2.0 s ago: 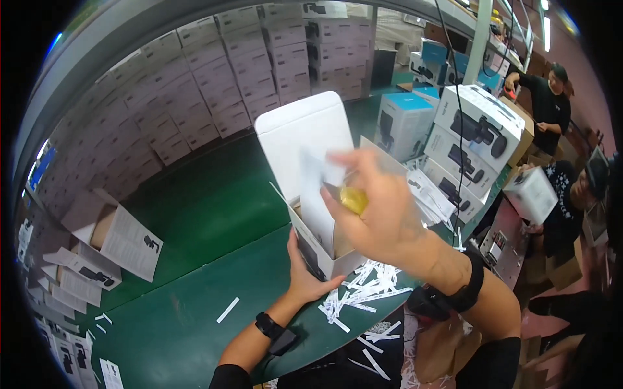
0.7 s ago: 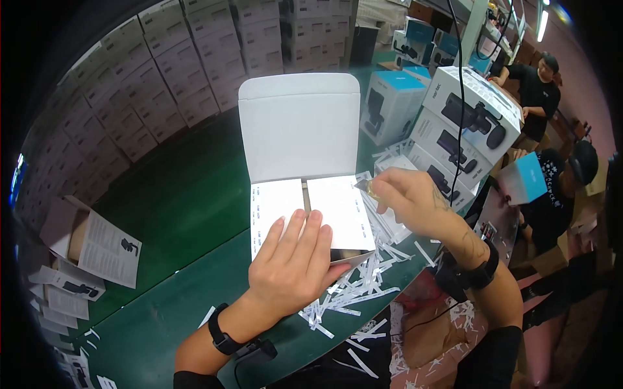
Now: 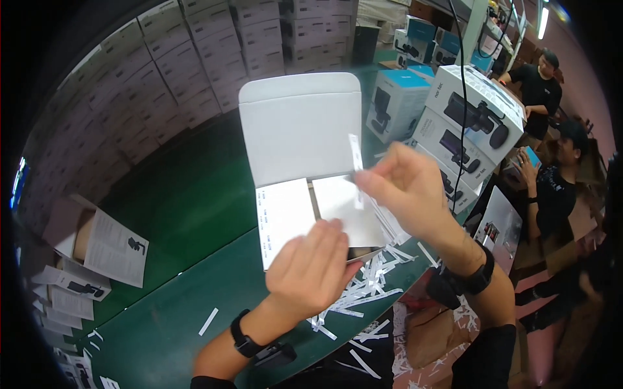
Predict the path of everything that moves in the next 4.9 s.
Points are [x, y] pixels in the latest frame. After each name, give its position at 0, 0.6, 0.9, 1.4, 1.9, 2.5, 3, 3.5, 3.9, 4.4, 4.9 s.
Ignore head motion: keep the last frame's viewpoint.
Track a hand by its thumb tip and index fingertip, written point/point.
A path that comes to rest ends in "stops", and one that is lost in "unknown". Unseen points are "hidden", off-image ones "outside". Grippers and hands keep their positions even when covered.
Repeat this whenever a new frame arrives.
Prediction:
white product box with blue lid: [313, 206] [310, 203] [301, 212] [328, 228] [327, 223] [334, 228] [333, 240] [345, 263] [319, 234] [331, 251] [327, 238]
yellow utility knife: [358, 178] [322, 175] [302, 174] hidden hidden [408, 236] [433, 243] [368, 241] [395, 254] [402, 295] [395, 280]
white tape backing strip: [356, 170] [274, 197] [310, 194] [376, 187] [389, 226] hidden hidden hidden hidden hidden hidden
left hand: [352, 259]/[338, 234] [356, 261]/[349, 248] [356, 258]/[347, 242] [359, 290]/[348, 272] [320, 255]/[354, 280] [352, 264]/[379, 272] [291, 261]/[313, 271] [247, 271]/[271, 288] [307, 279]/[283, 230] [336, 310]/[312, 275] [321, 282]/[288, 233]
right hand: [350, 187]/[369, 193] [277, 210]/[302, 210] [282, 167]/[306, 164] [393, 195]/[378, 193] [407, 231]/[412, 193] [394, 227]/[391, 206] [426, 235]/[433, 227] [346, 271]/[355, 229] [359, 263]/[376, 235] [363, 295]/[386, 271] [362, 272]/[380, 258]

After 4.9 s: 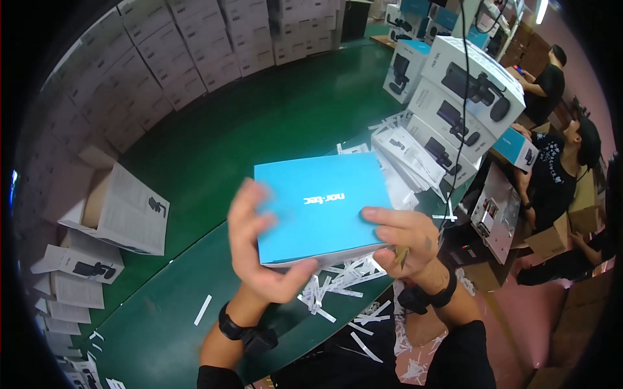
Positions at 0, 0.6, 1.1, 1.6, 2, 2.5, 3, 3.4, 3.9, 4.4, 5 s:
white product box with blue lid: [323, 211] [269, 151] [267, 121] stops
white product box with blue lid: [122, 209] [122, 209] [122, 209] [137, 205] [155, 211] [298, 220] [334, 194] [373, 196] [340, 160] [319, 146] [270, 189]
yellow utility knife: [400, 257] [375, 180] [365, 186] [383, 174] [371, 176] [434, 195] [423, 232] [404, 171] [400, 163] [317, 178] [279, 166]
white instruction leaflet: [433, 191] [433, 191] [398, 175] [390, 171] [365, 169] [394, 104] [293, 188] [293, 188] [274, 172] [265, 175] [262, 182]
left hand: [318, 261]/[278, 207] [229, 146]/[203, 127] [206, 153]/[192, 127] [127, 200]/[82, 212] [129, 219]/[92, 212] [332, 252]/[244, 208] [323, 250]/[255, 192] [300, 261]/[259, 182] [277, 198]/[247, 145] [219, 168]/[215, 149] [211, 170]/[220, 156]
right hand: [363, 248]/[383, 232] [372, 188]/[379, 177] [371, 194]/[373, 189] [376, 187]/[379, 172] [375, 184]/[378, 183] [376, 184]/[397, 180] [383, 221]/[401, 221] [378, 173]/[389, 179] [361, 177]/[386, 177] [318, 166]/[318, 147] [293, 166]/[281, 163]

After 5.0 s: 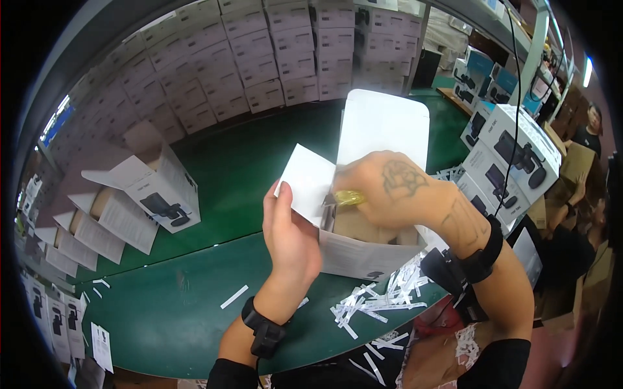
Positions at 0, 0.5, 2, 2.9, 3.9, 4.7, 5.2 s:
white product box with blue lid: [368, 222] [385, 214] [376, 211] [362, 215] [396, 252] [401, 247] [405, 246]
yellow utility knife: [346, 198] [464, 202] [440, 189] [367, 213] [426, 249] [443, 249] [439, 247]
white tape backing strip: hidden hidden [423, 221] hidden [418, 247] [435, 249] [433, 248]
left hand: [283, 185]/[290, 173] [349, 237]/[344, 198] [402, 266]/[395, 243] [409, 268]/[411, 261] [380, 326]/[384, 313] [395, 264]/[404, 270] [398, 259]/[407, 265]
right hand: [359, 202]/[348, 196] [428, 199]/[433, 197] [427, 192]/[438, 197] [349, 207]/[366, 208] [441, 256]/[429, 233] [453, 253]/[459, 219] [448, 252]/[452, 221]

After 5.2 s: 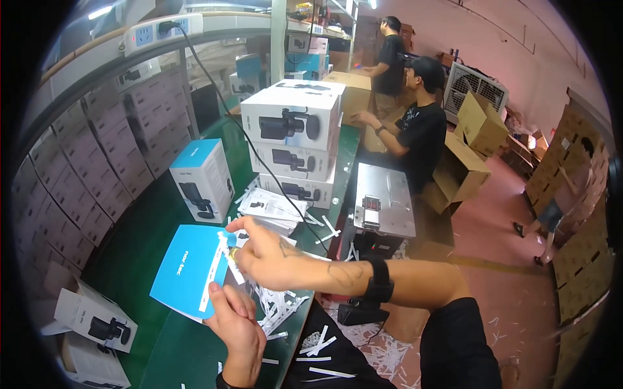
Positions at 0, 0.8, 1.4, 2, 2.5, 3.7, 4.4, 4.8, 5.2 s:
white product box with blue lid: [200, 274] [196, 283] [189, 289] [184, 283] [179, 283] [176, 266] [136, 218] stops
white product box with blue lid: [95, 316] [95, 316] [95, 316] [95, 316] [95, 316] [95, 316] [100, 275] [87, 289] [126, 312]
yellow utility knife: [235, 254] [281, 242] [220, 266] [229, 283] hidden hidden [271, 222] [259, 216] [162, 290]
white instruction leaflet: hidden [255, 238] [255, 238] [255, 238] [255, 238] hidden [264, 230] [231, 211] [124, 267]
left hand: [211, 284]/[223, 282] [181, 300]/[190, 294] [161, 304]/[172, 307] [176, 319]/[155, 304] [195, 331]/[173, 317] [188, 284]/[166, 267] [112, 267]/[81, 297] [121, 256]/[80, 272] [200, 326]/[125, 339]
right hand: [240, 252]/[233, 228] [281, 259]/[283, 240] [213, 293]/[203, 267] [213, 295]/[209, 278] [224, 313]/[218, 291] [259, 243]/[255, 231] [271, 223]/[271, 221] [252, 210]/[250, 205] [150, 297]/[161, 287]

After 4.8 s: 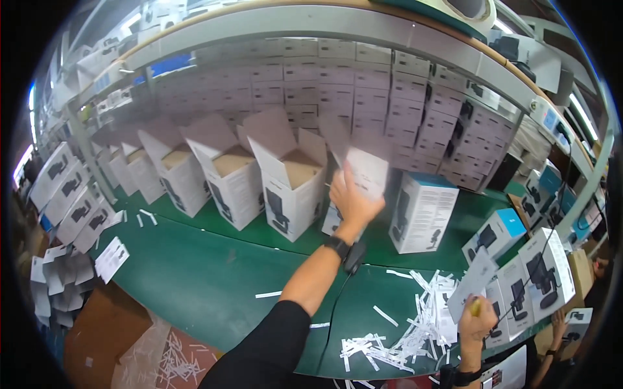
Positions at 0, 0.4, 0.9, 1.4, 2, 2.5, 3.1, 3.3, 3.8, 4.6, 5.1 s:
white product box with blue lid: [352, 190] [372, 250] [384, 246] [368, 252] [369, 253] [365, 254] [366, 255] [401, 238] [423, 266] [432, 269] [420, 263]
yellow utility knife: [475, 307] [409, 277] [431, 266] [421, 263] [413, 258] [387, 249] [421, 212] [431, 201] [435, 300] [450, 293] [452, 292]
white instruction leaflet: [472, 284] [410, 232] hidden hidden hidden hidden hidden hidden hidden hidden hidden
white tape backing strip: hidden hidden hidden [401, 267] [401, 267] [363, 250] [425, 200] [420, 227] [405, 282] [427, 290] [415, 289]
left hand: [381, 197]/[344, 163] [372, 306]/[327, 243] [345, 288]/[335, 223] [378, 310]/[384, 276] [385, 306]/[382, 282] [382, 309]/[383, 300] [393, 308]/[392, 299] [386, 297]/[388, 292] [384, 283]/[393, 305] [419, 297]/[423, 322] [410, 295]/[414, 315]
right hand: [478, 299]/[482, 295] [397, 268]/[409, 273] [413, 263]/[418, 273] [414, 260]/[419, 256] [413, 258]/[424, 262] [376, 241]/[386, 244] [417, 199]/[417, 209] [443, 183]/[423, 190] [432, 303]/[433, 292] [444, 294]/[455, 276] [447, 296]/[451, 286]

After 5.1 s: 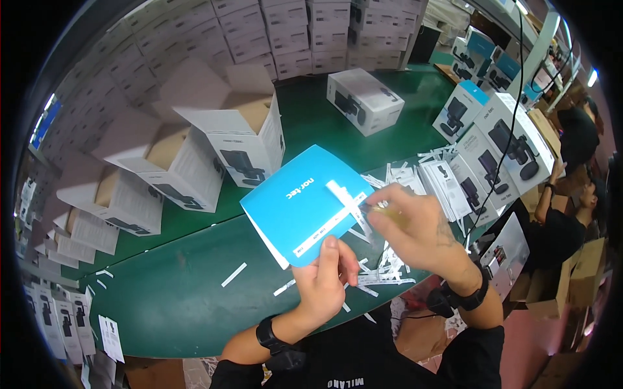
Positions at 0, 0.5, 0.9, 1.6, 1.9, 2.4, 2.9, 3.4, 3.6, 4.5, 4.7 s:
white product box with blue lid: [307, 206] [297, 208] [289, 210] [278, 211] [273, 211] [258, 212] [256, 224] [247, 221] stops
yellow utility knife: [384, 209] [389, 211] [368, 205] [407, 222] [418, 227] [335, 175] [319, 221] [317, 231] [313, 242] [286, 301] [313, 298]
white tape backing strip: [349, 206] [320, 236] [320, 236] [320, 236] [320, 236] [320, 236] [320, 236] [320, 236] [320, 236] [284, 264] hidden
left hand: [329, 236]/[347, 256] [316, 238]/[341, 264] [312, 243]/[338, 269] [297, 244]/[318, 270] [291, 248]/[308, 261] [255, 266]/[252, 238] [291, 261]/[279, 239] [235, 264]/[226, 241] [239, 272]/[243, 259] [265, 271]/[236, 267] [264, 273]/[236, 268]
right hand: [378, 217]/[380, 202] [369, 210]/[370, 182] [363, 211]/[369, 171] [347, 223]/[340, 207] [422, 229]/[431, 204] [296, 202]/[303, 179] [298, 251]/[292, 203] [291, 241]/[292, 216] [292, 243]/[288, 218] [285, 274]/[275, 274] [288, 274]/[286, 270]

